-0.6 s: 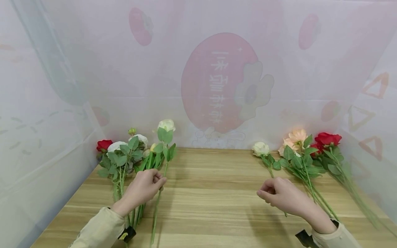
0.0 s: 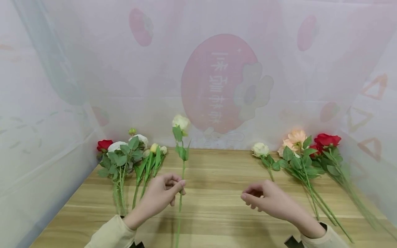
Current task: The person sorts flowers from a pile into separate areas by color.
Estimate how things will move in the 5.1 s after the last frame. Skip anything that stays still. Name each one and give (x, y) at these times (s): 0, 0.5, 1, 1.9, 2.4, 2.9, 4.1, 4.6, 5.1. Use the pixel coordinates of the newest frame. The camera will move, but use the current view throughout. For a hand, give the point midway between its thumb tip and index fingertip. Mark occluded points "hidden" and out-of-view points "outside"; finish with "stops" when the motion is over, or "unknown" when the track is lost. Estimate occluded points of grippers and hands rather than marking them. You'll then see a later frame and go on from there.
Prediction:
cream rose: (184, 162) (219, 165) (220, 169) (256, 168) (268, 167) (269, 169) stops
left hand: (180, 183) (216, 189) (217, 193) (181, 180) (183, 184) (183, 190) (179, 193) (145, 182) (138, 188)
right hand: (235, 197) (213, 204) (220, 209) unknown

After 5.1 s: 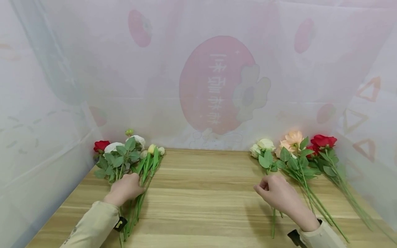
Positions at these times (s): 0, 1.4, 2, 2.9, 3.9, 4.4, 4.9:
yellow tulip: (145, 172) (199, 177) (209, 181) (244, 174) stops
left hand: (135, 189) (192, 202) (198, 213) (180, 204) (175, 204) (168, 197) (142, 179)
right hand: (251, 190) (201, 195) (197, 200) (242, 175) (242, 174) (241, 184) (240, 186)

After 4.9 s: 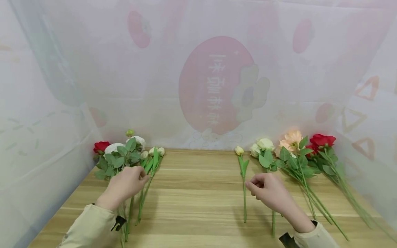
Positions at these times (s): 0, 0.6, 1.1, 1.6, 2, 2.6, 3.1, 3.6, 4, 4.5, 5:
white flower spray with green bud: (123, 161) (123, 161) (123, 163) (123, 159) (126, 137) (167, 141) (178, 148) (198, 155) (207, 157) (207, 166) (205, 170)
left hand: (142, 179) (112, 178) (116, 186) (114, 179) (123, 162) (166, 170) (179, 181) (174, 175) (167, 175) (166, 180) (163, 180)
right hand: (240, 186) (240, 188) (238, 189) (239, 190) (237, 188) (201, 193) (176, 203) (194, 192) (205, 189) (209, 197) (211, 186)

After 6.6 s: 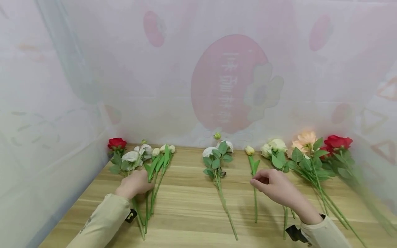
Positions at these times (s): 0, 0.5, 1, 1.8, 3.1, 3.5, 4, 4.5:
white tulip: (150, 174) (151, 175) (150, 175) (154, 167) (207, 177) (208, 182) (241, 162) (256, 167)
left hand: (144, 186) (144, 186) (142, 188) (145, 177) (205, 199) (207, 202) (177, 178) (170, 179)
right hand: (244, 182) (243, 183) (243, 183) (240, 183) (203, 211) (205, 210) (233, 180) (250, 175)

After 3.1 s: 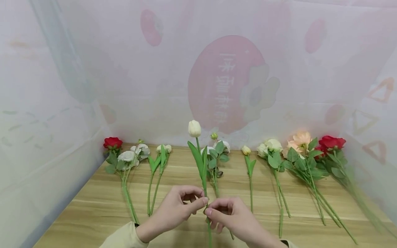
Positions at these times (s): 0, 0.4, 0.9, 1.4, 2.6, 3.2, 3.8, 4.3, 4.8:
white tulip: (204, 178) (205, 182) (238, 163) (252, 167) (247, 173) stops
left hand: (202, 200) (204, 203) (174, 178) (167, 179) (158, 182) (147, 184) (146, 185) (143, 187) (141, 186)
right hand: (200, 211) (202, 211) (230, 180) (246, 175) (245, 182) (235, 184) (231, 188) stops

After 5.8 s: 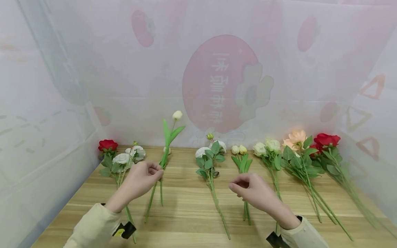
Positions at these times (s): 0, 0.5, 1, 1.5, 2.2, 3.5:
white tulip: (165, 156) (194, 164) (208, 174) (212, 177) (241, 163) (241, 171)
left hand: (157, 172) (187, 190) (198, 204) (200, 211) (179, 193) (170, 194)
right hand: (223, 186) (206, 187) (198, 186) (203, 187) (235, 171) (240, 172)

